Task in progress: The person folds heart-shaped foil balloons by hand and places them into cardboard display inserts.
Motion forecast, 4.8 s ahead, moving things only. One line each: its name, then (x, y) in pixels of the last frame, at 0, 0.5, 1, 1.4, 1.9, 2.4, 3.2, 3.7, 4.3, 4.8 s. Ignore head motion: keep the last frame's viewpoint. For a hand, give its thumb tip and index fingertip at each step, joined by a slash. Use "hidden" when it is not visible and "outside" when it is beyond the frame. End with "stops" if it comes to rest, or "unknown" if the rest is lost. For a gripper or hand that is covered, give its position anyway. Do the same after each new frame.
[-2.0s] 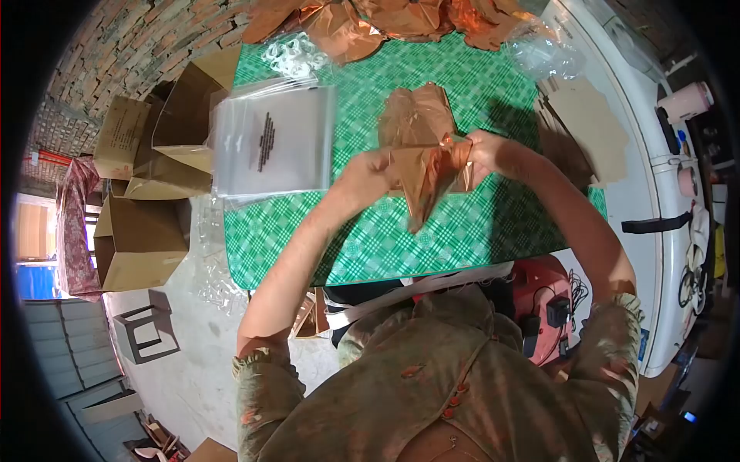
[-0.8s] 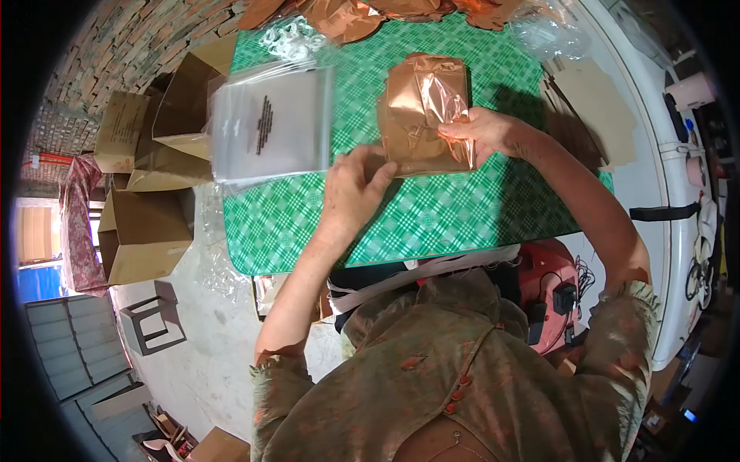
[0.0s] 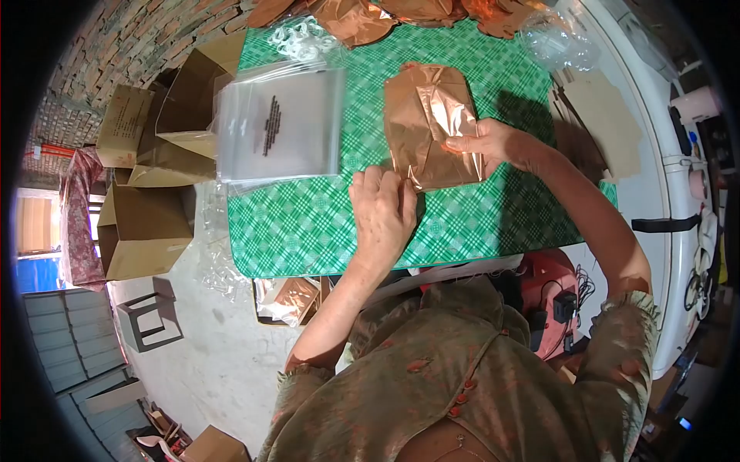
left hand: (406, 184)/(400, 182) (416, 177)/(403, 152) (442, 169)/(448, 128) (440, 166)/(445, 126) (438, 166)/(444, 123) (458, 196)/(471, 147) (458, 196)/(476, 161) (460, 195)/(477, 164) (457, 193)/(474, 166) (456, 194)/(471, 158)
right hand: (448, 142)/(450, 152) (447, 143)/(451, 149) (446, 143)/(451, 150) (468, 142)/(464, 150) (475, 162)/(481, 167) (475, 156)/(482, 163) (440, 87)/(455, 98) (450, 85)/(457, 82) (451, 125)/(444, 90) (442, 118)/(455, 109)

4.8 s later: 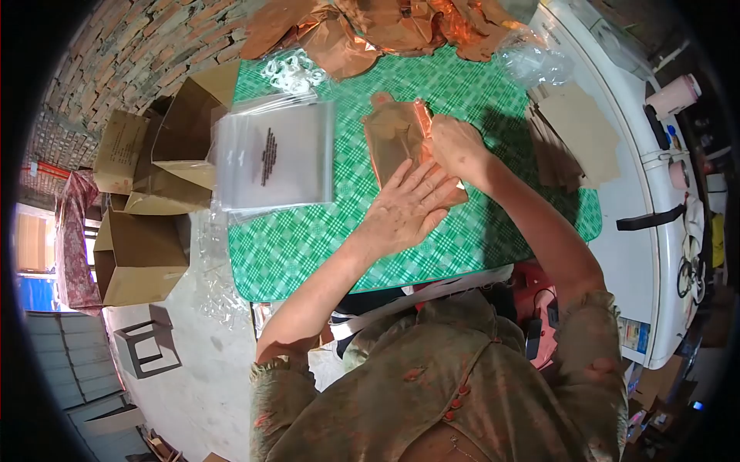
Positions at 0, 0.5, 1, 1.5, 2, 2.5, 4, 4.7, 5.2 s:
copper foil heart balloon: (409, 150) (409, 136) (435, 245) (442, 255) (439, 252) (434, 239) (430, 220) stops
left hand: (442, 214)/(455, 180) (391, 173)/(349, 125) (398, 271)/(406, 244) (415, 287)/(422, 267) (412, 290)/(422, 271) (411, 282)/(412, 270) (465, 284)/(464, 229) (462, 286)/(455, 227) (455, 287)/(470, 231)
right hand: (426, 143)/(438, 134) (437, 124)/(441, 123) (472, 257)/(465, 249) (475, 277)/(468, 269) (476, 271)/(468, 258) (478, 261)/(475, 254) (467, 239)/(470, 219) (462, 266)/(468, 227) (451, 284)/(457, 228)

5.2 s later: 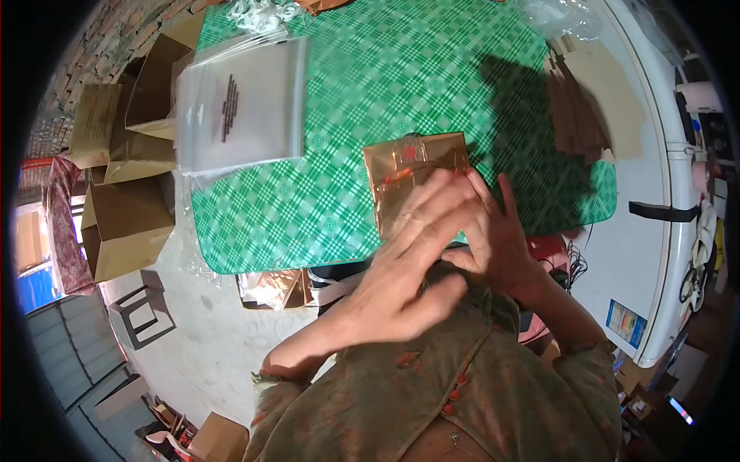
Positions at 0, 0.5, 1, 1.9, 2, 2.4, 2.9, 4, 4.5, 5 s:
left hand: (448, 277)/(473, 208) outside unknown
right hand: (444, 257)/(455, 191) (447, 254)/(453, 185) (446, 256)/(454, 189) (437, 256)/(445, 190) (442, 257)/(454, 190) (444, 258)/(455, 189) (446, 256)/(454, 188) (424, 240)/(421, 180) (441, 162)/(445, 133) (455, 168)/(446, 153)

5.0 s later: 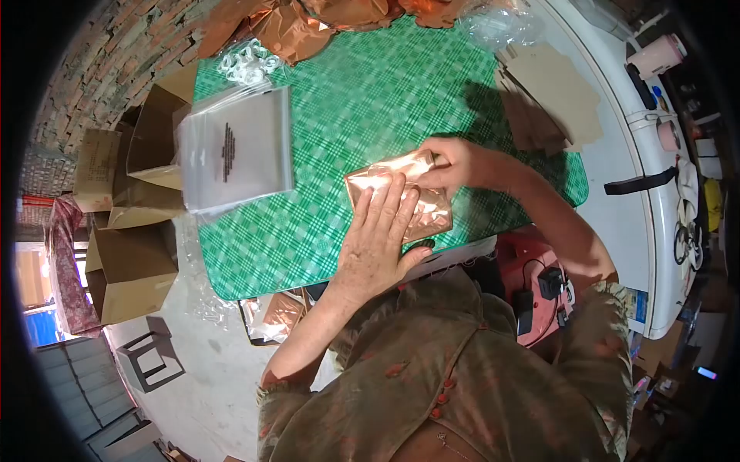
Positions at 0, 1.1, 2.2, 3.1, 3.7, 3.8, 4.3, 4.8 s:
copper foil heart balloon: (399, 199) (397, 209) (400, 216) (401, 215) (303, 218) (256, 242) (265, 255) (265, 251)
cardboard display insert: hidden hidden hidden (559, 96) (459, 155) (433, 178) (386, 179) (386, 179)
left hand: (429, 251)/(413, 188) (398, 243)/(416, 206) (401, 257)/(420, 216) (402, 256)/(421, 215) (298, 276)/(298, 251) (254, 289)/(260, 261) (245, 289)/(255, 260) (243, 279)/(255, 265)
right hand: (421, 181)/(413, 171) (433, 154)/(437, 152) (585, 440)/(536, 439) (534, 97)/(534, 95) (413, 170)/(388, 126) (366, 186)/(361, 159) (277, 76)/(282, 72) (286, 51)/(286, 52)

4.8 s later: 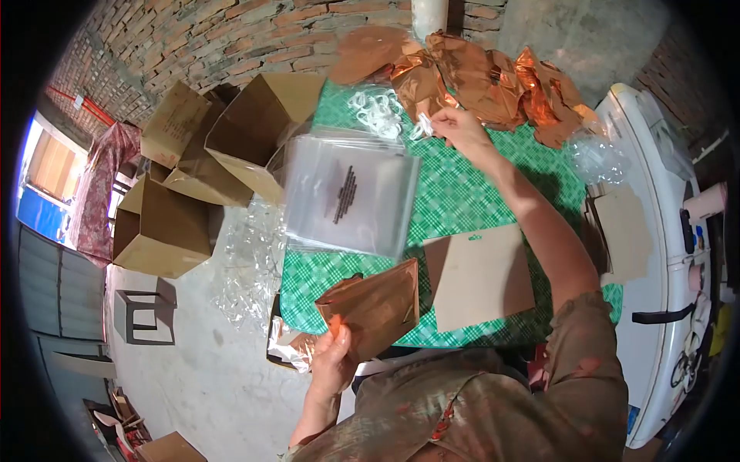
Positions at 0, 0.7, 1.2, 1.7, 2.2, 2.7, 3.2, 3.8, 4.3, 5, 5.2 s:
copper foil heart balloon: (370, 308) (383, 321) (385, 310) (391, 307) (403, 315) (484, 303) (496, 280) (489, 281) (487, 278) stops
white ribbon coil: (417, 132) (477, 200) (477, 200) (477, 200) (494, 260) hidden hidden hidden hidden hidden hidden
white ribbon coil: (425, 122) (483, 200) (449, 156) (410, 112) hidden hidden hidden hidden hidden hidden hidden
left hand: (341, 326)/(353, 316) (351, 338)/(360, 315) (356, 326)/(364, 302) (360, 324)/(371, 304) (369, 328)/(380, 310) (458, 282)/(466, 285) (468, 269)/(471, 260) (463, 261)/(453, 251) (506, 300)/(510, 262) (507, 303)/(506, 263) (497, 295)/(502, 257)
right hand: (430, 124)/(428, 124) (496, 188)/(494, 178) (461, 189)/(459, 182) (434, 100)/(437, 96) (483, 242)/(484, 240) (504, 272)/(490, 259) (519, 249)/(515, 261) (513, 251)/(515, 266) (513, 249)/(517, 260) (514, 261)/(521, 237) (499, 286)/(507, 244)

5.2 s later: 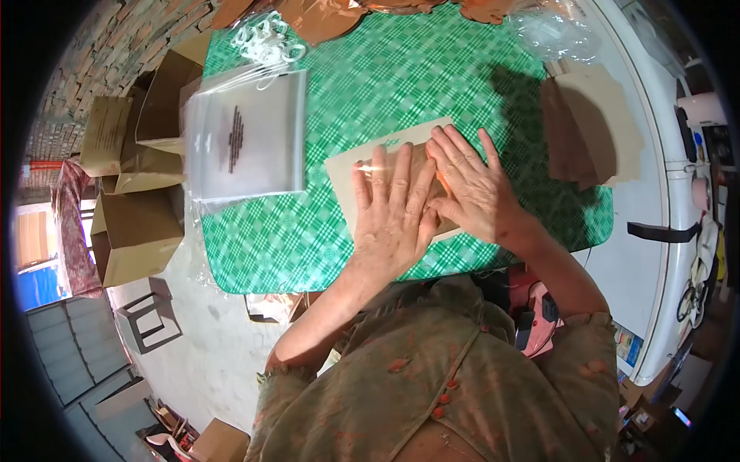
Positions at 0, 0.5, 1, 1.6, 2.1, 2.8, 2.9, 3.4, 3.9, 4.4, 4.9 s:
copper foil heart balloon: (410, 191) (406, 197) (406, 200) (423, 225) (432, 255) (433, 246) stops
cardboard display insert: (404, 186) (404, 186) (404, 186) (414, 222) (423, 252) (424, 242) stops
left hand: (434, 212)/(429, 163) (310, 169)/(293, 129) (424, 178)/(412, 132) (426, 208)/(413, 165) (434, 246)/(420, 199) (441, 240)/(440, 194) (443, 240)/(439, 193) unknown
right hand: (436, 199)/(435, 144) (434, 198)/(432, 145) (436, 195)/(433, 143) (469, 299)/(466, 286) (425, 284)/(416, 259) (438, 320)/(425, 318) (469, 293)/(458, 288) (483, 219)/(469, 199) (479, 234)/(468, 203) (480, 249)/(471, 225) (479, 250)/(469, 229)

